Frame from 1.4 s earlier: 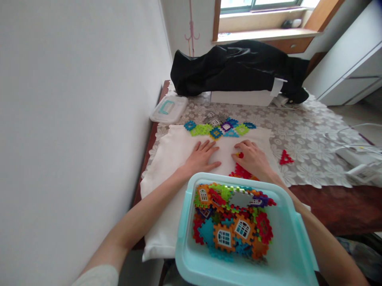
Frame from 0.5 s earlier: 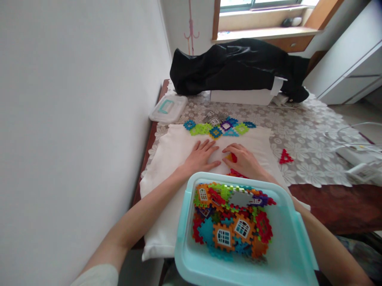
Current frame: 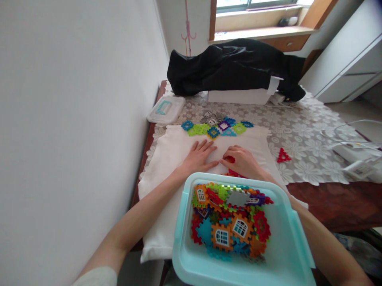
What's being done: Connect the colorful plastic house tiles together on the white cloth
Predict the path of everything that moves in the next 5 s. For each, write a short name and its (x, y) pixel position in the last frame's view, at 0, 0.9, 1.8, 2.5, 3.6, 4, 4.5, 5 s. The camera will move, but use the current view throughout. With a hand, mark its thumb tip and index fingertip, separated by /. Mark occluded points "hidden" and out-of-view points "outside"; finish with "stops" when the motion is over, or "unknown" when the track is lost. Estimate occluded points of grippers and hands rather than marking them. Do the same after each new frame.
red square tile: (230, 159) (238, 152) (230, 157) (229, 159) (229, 159) (229, 159) (227, 160) (225, 162)
left hand: (218, 163)/(217, 149) (220, 166)/(223, 158) (222, 167)/(224, 162) (222, 167)/(224, 163) (222, 170)/(226, 165) stops
right hand: (220, 160)/(224, 162) (224, 150)/(233, 158) (219, 158)/(220, 155) (218, 160)/(218, 159) (218, 159)/(218, 158) (218, 159)/(218, 158) (218, 161)/(218, 156) (216, 166)/(213, 151)

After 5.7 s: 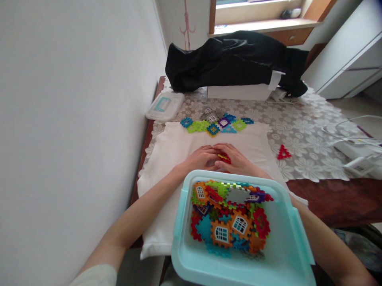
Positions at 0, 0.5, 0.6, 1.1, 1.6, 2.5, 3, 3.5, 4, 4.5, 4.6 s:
yellow plastic tile: (222, 156) (222, 157) (222, 157) (221, 156) (221, 147) (215, 145) (215, 145) (216, 149) stops
red square tile: (224, 159) (224, 160) (224, 160) (224, 159) (230, 152) (244, 155) (248, 184) (236, 213) stops
red square tile: hidden hidden hidden hidden hidden (240, 149) (255, 168) (251, 161) (257, 189) (257, 195) (257, 195)
left hand: (222, 166)/(227, 163) (222, 166)/(227, 162) (222, 167)/(226, 162) (222, 166)/(227, 162) (219, 158)/(221, 155) (213, 146)/(212, 140) (214, 146)/(209, 143) stops
right hand: (215, 163)/(213, 149) (216, 163)/(212, 149) (216, 163)/(212, 149) (216, 163)/(213, 149) (221, 152)/(221, 149) (238, 143)/(241, 153) (253, 183)/(244, 189) (264, 158)/(230, 148) (261, 181)/(251, 180) (261, 159)/(243, 164) (257, 153)/(246, 161)

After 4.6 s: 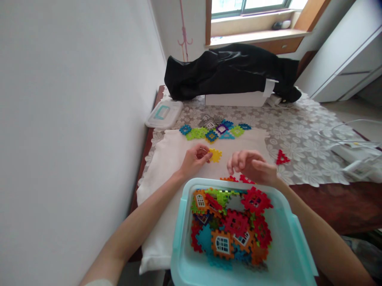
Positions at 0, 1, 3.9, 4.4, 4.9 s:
yellow plastic tile: (215, 156) hidden (227, 151) hidden hidden
red tile with white window: (247, 179) (247, 179) (247, 179) (247, 179) (238, 170)
left hand: (215, 155)/(209, 153) (213, 165)/(217, 168) (185, 141)/(185, 141) (189, 142)/(189, 142) (190, 142)/(191, 141)
right hand: (254, 160)/(244, 168) (238, 141)/(242, 154) (229, 163)/(230, 152) (285, 184)/(265, 177) (236, 176)/(231, 168)

